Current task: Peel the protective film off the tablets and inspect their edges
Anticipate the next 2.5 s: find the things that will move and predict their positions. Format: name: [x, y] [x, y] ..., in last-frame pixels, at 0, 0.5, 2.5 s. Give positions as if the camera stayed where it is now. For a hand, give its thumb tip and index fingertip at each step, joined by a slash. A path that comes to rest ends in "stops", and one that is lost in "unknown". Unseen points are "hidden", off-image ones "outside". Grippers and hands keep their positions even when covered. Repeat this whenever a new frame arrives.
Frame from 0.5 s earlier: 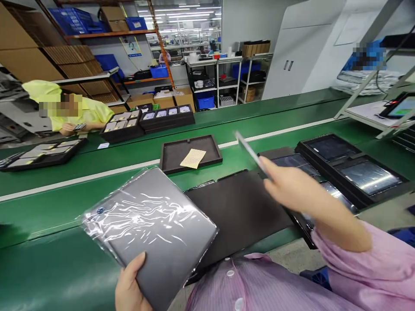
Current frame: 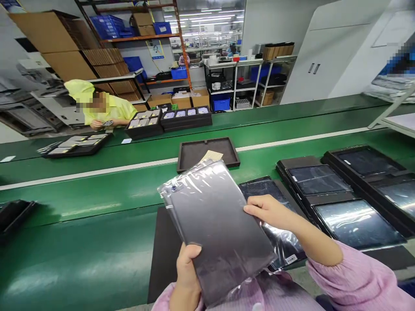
gray tablet in clear film: [219, 229] [238, 221] hidden
gray tablet in clear film: [213, 232] [230, 217] hidden
left hand: [198, 248]/[195, 243] [215, 256]/[214, 237] unknown
right hand: [246, 203]/[256, 212] [201, 310]/outside unknown

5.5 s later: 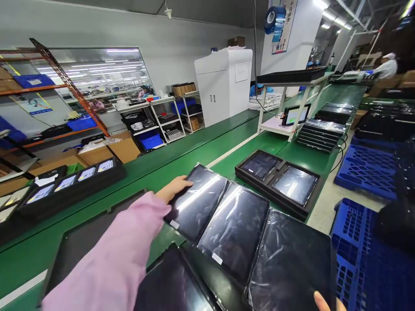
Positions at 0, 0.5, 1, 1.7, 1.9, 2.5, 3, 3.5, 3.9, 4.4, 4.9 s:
gray tablet in clear film: [233, 226] [250, 225] stops
gray tablet in clear film: [195, 202] [221, 197] stops
black foam sheet: [230, 240] [248, 233] hidden hidden hidden hidden hidden hidden hidden hidden hidden
left hand: [194, 183]/[192, 184] [213, 196]/[210, 182] unknown

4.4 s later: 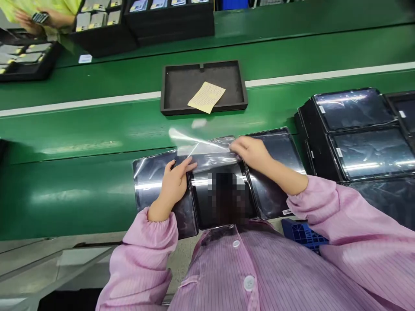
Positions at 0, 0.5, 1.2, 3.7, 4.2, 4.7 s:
stack of three gray tablets: [222, 190] [222, 190] [222, 190] hidden hidden [240, 207]
clear protective film: [206, 151] [215, 169] [215, 169] hidden hidden hidden
clear protective film: [278, 168] [278, 168] [264, 199] hidden hidden hidden
left hand: [185, 170]/[194, 158] [229, 197]/[242, 195] [254, 179]/[252, 181] unknown
right hand: [230, 150]/[230, 155] [278, 132]/[270, 129] [353, 198]/[318, 169] unknown

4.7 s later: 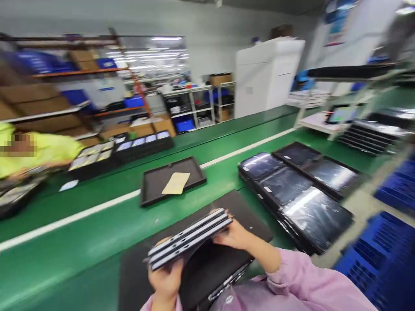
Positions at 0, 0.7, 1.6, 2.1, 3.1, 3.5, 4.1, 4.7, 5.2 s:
stack of three gray tablets: [191, 242] [201, 263] [215, 251] [195, 255] [189, 244] [188, 244] [192, 249] [199, 256] [200, 253]
right hand: [210, 247]/[203, 222] [228, 269]/[215, 238] [206, 245]/[207, 235] [180, 212]/[178, 205] [183, 218]/[179, 205] [183, 221]/[178, 205] [179, 216]/[179, 207] [182, 222]/[178, 202] [194, 237]/[190, 212]

